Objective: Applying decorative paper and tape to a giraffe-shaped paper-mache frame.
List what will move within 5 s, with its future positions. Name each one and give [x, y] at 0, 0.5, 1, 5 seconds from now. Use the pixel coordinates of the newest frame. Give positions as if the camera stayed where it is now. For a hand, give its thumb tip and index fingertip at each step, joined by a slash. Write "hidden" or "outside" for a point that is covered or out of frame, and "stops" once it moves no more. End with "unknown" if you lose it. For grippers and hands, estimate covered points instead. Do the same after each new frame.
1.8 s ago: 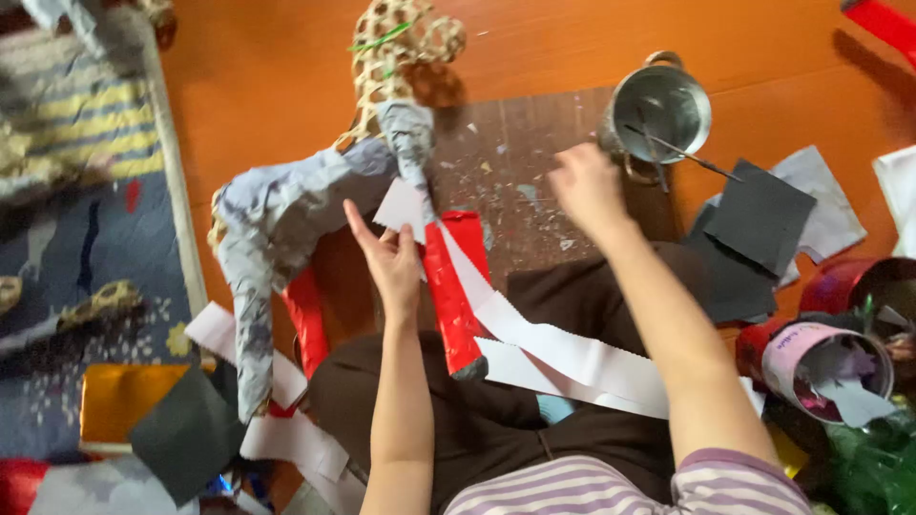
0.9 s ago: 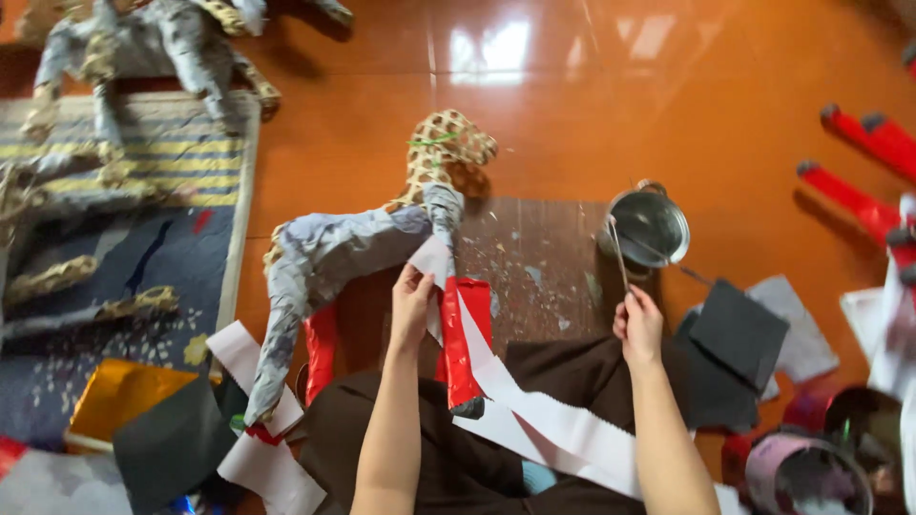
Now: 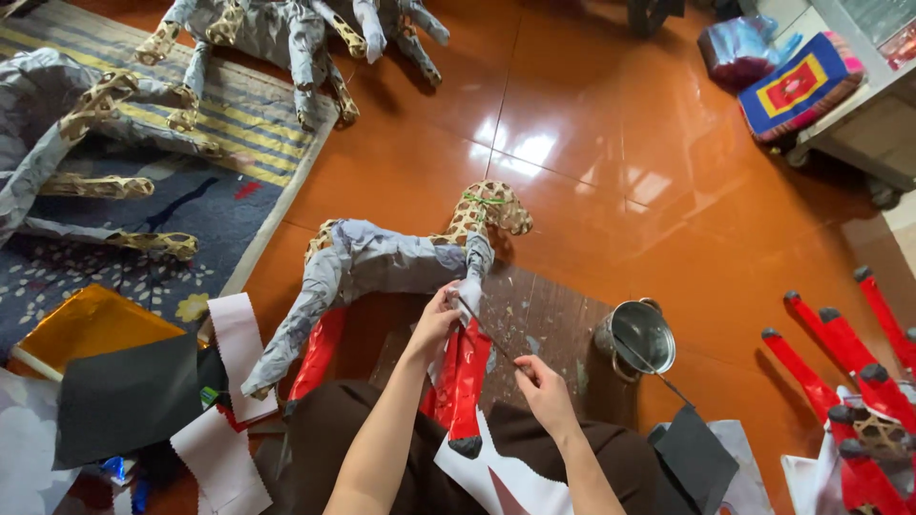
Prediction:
thin glue stick: [490, 338] [519, 343] [523, 350] [637, 352]
right hand: [517, 373]/[517, 366] [536, 359]/[534, 353] [530, 368]/[533, 356] [677, 439]/[655, 418]

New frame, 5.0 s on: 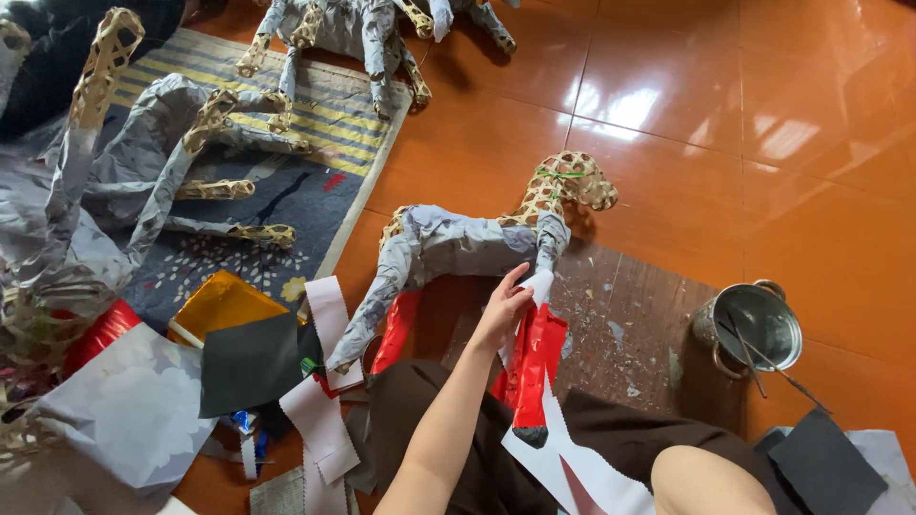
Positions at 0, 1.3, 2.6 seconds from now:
short red paper piece with white back: [537, 288] [561, 302] [538, 318]
left hand: [531, 291]/[528, 266] [554, 307]/[546, 292] [313, 351]/[290, 335]
right hand: [780, 481]/[752, 450] [565, 313]/[558, 314] [556, 341]/[528, 343]

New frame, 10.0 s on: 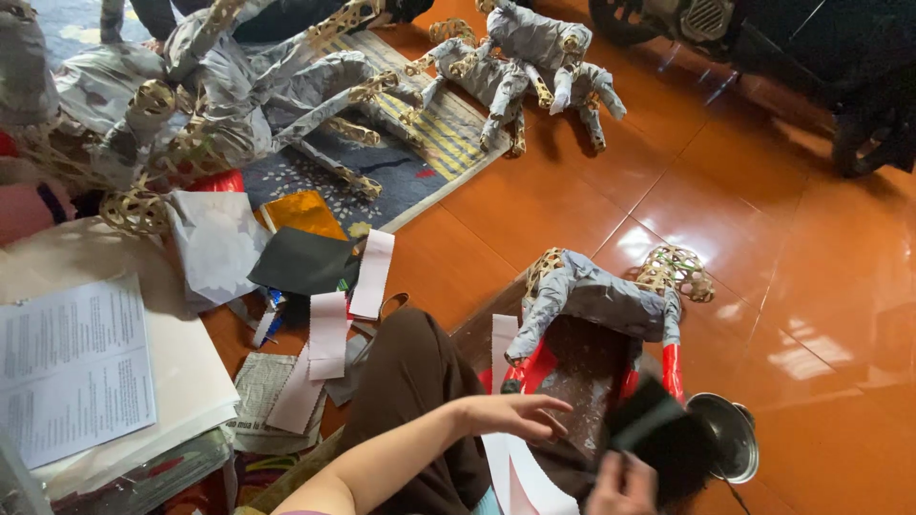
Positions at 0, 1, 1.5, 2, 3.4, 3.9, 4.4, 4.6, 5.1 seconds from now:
black paper square: [647, 426] [516, 393] [351, 293] [329, 328] stops
black paper square: [670, 458] hidden hidden [620, 488] [529, 460] [542, 459] [541, 453] [540, 452] [539, 445]
left hand: [547, 432]/[570, 411] [476, 382]/[483, 381] [337, 314]/[340, 306] [312, 329]/[285, 318] [511, 408]/[517, 409] [509, 413]/[509, 409] [508, 405]/[512, 399] [507, 403]/[511, 398] [507, 397]/[509, 395]

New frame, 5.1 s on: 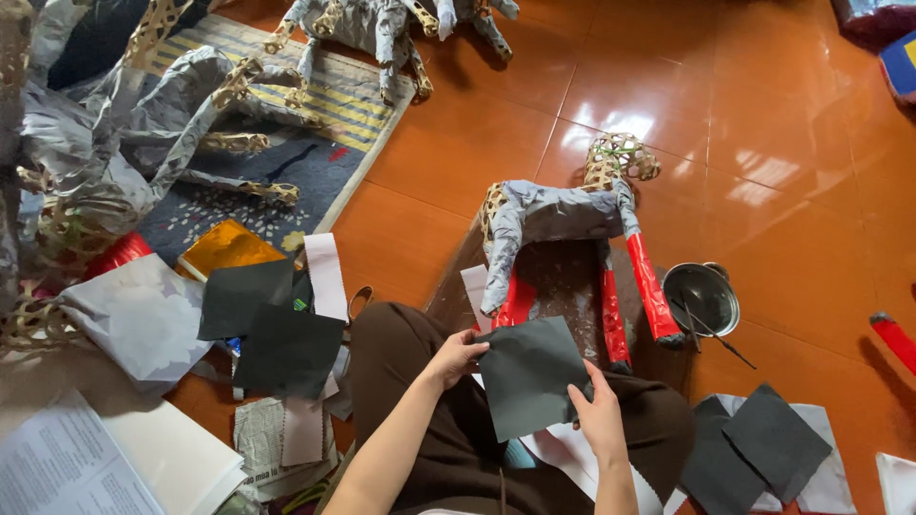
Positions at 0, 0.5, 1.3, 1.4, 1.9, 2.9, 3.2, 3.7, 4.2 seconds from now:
black paper square: [532, 376] [536, 372] [509, 350] [511, 342] [499, 337] [490, 306] [509, 307] [508, 319] [509, 334]
left hand: [489, 345]/[490, 341] [484, 335]/[484, 338] [473, 316]/[491, 331] [464, 307]/[494, 325] [469, 321]/[488, 326] [469, 305]/[501, 312] [506, 322]/[503, 313] [509, 320]/[504, 310] [518, 318]/[494, 297]
right hand: [569, 389]/[578, 361] [574, 377]/[585, 354] [539, 340]/[540, 322] [541, 341]/[544, 323] [534, 336]/[534, 324] [516, 323]/[521, 316] [532, 293]/[537, 293] [529, 298]/[534, 289] [523, 308]/[529, 297]

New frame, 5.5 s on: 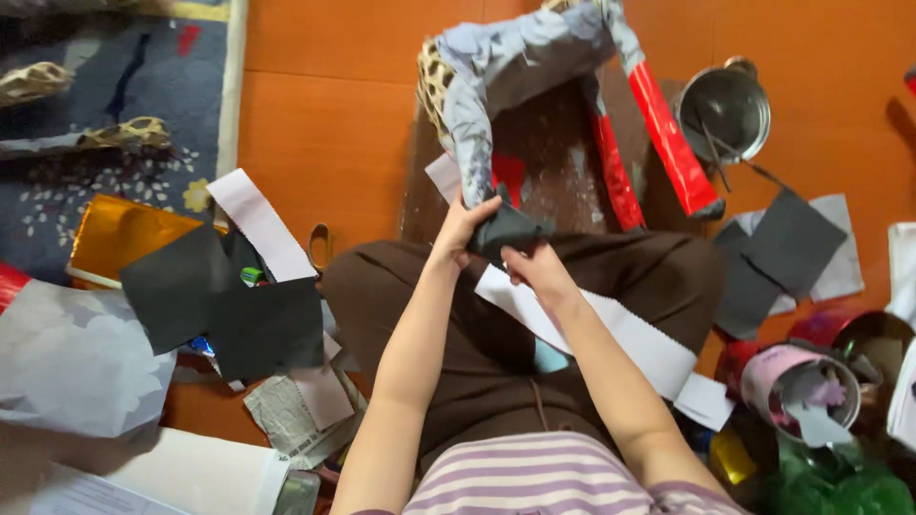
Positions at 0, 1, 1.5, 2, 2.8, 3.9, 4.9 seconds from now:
giraffe-shaped paper-mache frame: [527, 54] [568, 61] [544, 75] [521, 93] [529, 73] outside [532, 85]
black paper square: [507, 233] [492, 236] [479, 246] [473, 244] [470, 235] [446, 245] [467, 250]
long red paper strip with white back: [520, 294] [520, 294] [520, 294] [528, 290] [573, 279] [670, 183] [592, 234]
left hand: [498, 200]/[486, 180] [491, 201]/[489, 185] [488, 210]/[484, 197] [485, 210]/[478, 202] [483, 202]/[474, 192] [457, 213]/[450, 205] [445, 205]/[465, 194]
right hand: [501, 255]/[501, 248] [500, 218]/[507, 207] [488, 222]/[489, 212] [510, 238]/[506, 228] [573, 235]/[568, 225] [647, 128]/[643, 127] [473, 235]/[458, 215]

